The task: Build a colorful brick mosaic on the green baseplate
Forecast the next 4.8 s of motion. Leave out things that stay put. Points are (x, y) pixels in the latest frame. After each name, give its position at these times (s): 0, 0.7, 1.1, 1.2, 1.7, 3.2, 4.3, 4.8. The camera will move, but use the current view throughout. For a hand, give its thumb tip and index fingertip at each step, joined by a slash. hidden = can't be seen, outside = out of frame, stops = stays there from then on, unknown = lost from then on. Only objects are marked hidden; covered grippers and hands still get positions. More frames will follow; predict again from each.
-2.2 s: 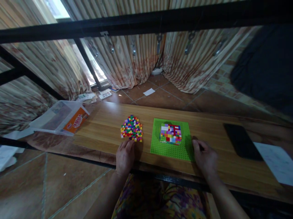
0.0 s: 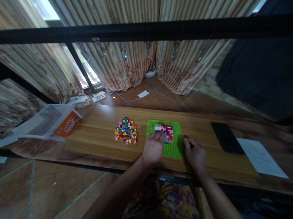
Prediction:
left hand: (162, 140)/(165, 135) (126, 145)/(128, 144) (129, 144)/(131, 145) (136, 143)/(138, 144) (163, 138)/(165, 137) (165, 138)/(166, 139) (121, 132)/(122, 128) (120, 125)/(122, 124)

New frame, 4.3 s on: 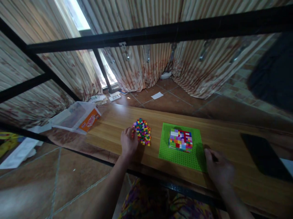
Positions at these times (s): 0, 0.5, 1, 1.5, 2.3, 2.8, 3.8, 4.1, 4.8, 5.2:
small blue brick: hidden hidden hidden hidden hidden hidden hidden (137, 143) (140, 146) (140, 149)
small orange brick: hidden hidden hidden hidden (149, 150) (147, 148) hidden hidden (159, 144) (159, 144)
left hand: (136, 132)/(137, 128) (135, 125)/(136, 124) (136, 125)/(138, 123) (143, 127)/(141, 127) (150, 153)/(149, 152) (146, 147)/(146, 148) (141, 144)/(142, 141) (139, 144)/(140, 140) (143, 148)/(143, 146) (140, 150)/(142, 147)
right hand: (207, 152)/(206, 151) (207, 152)/(206, 152) (206, 152)/(206, 151) (209, 151)/(208, 152) (149, 151)/(148, 151) (147, 147)/(146, 147) (153, 140)/(151, 139) (152, 140)/(149, 137) (143, 148)/(143, 147) (147, 147)/(146, 148)

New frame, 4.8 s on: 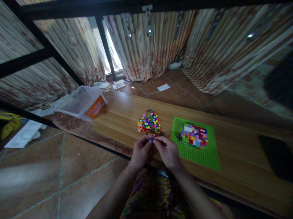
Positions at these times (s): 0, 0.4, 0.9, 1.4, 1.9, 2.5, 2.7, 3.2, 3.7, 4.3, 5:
small blue brick: (151, 139) (149, 141) (152, 139) (155, 137) (158, 135) (185, 136) hidden hidden hidden hidden hidden
left hand: (155, 141)/(154, 139) (150, 142)/(151, 139) (139, 132)/(143, 128) (139, 131)/(141, 132) (143, 132)/(146, 132) (182, 137)/(186, 137) (190, 134)/(192, 134) (192, 132)/(193, 134) (192, 137)/(193, 135) (158, 137)/(162, 135) (157, 140)/(159, 140)
right hand: (155, 140)/(153, 139) (158, 140)/(156, 140) (166, 139)/(163, 136) (149, 137)/(146, 135) (160, 135)/(159, 132) (210, 147)/(207, 144) (225, 147)/(221, 145) (223, 145)/(219, 143) (220, 146)/(215, 144) (230, 154)/(227, 151) (226, 153)/(223, 151)

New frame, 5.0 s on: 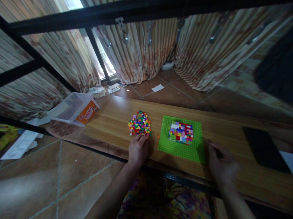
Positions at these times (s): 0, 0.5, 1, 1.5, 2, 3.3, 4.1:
left hand: (146, 140)/(149, 140) (176, 134)/(179, 135) (181, 131)/(183, 132) (181, 135)/(182, 135) (157, 140)/(161, 136) (176, 132)/(179, 134) (178, 134)/(178, 135)

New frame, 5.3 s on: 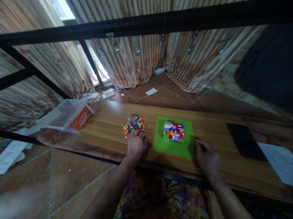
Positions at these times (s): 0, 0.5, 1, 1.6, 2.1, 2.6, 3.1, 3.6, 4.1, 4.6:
left hand: (145, 138)/(145, 136) (151, 136)/(152, 135) (168, 130)/(172, 132) (170, 131)/(173, 134) (168, 134)/(173, 130) (142, 142)/(145, 140) (141, 141)/(142, 139) (141, 140)/(143, 141) (165, 134)/(168, 135) (172, 132)/(176, 132)

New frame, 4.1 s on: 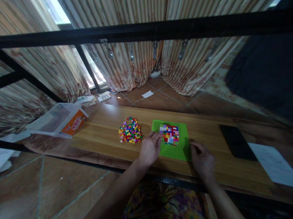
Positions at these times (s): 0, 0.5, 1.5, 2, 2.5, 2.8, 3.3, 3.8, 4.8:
left hand: (161, 138)/(164, 139) (168, 135)/(172, 135) (167, 134)/(172, 132) (168, 133)/(169, 129) (164, 135)/(166, 133) (142, 138)/(144, 137) (141, 138)/(142, 138) (141, 138)/(145, 138) (165, 137)/(170, 132)

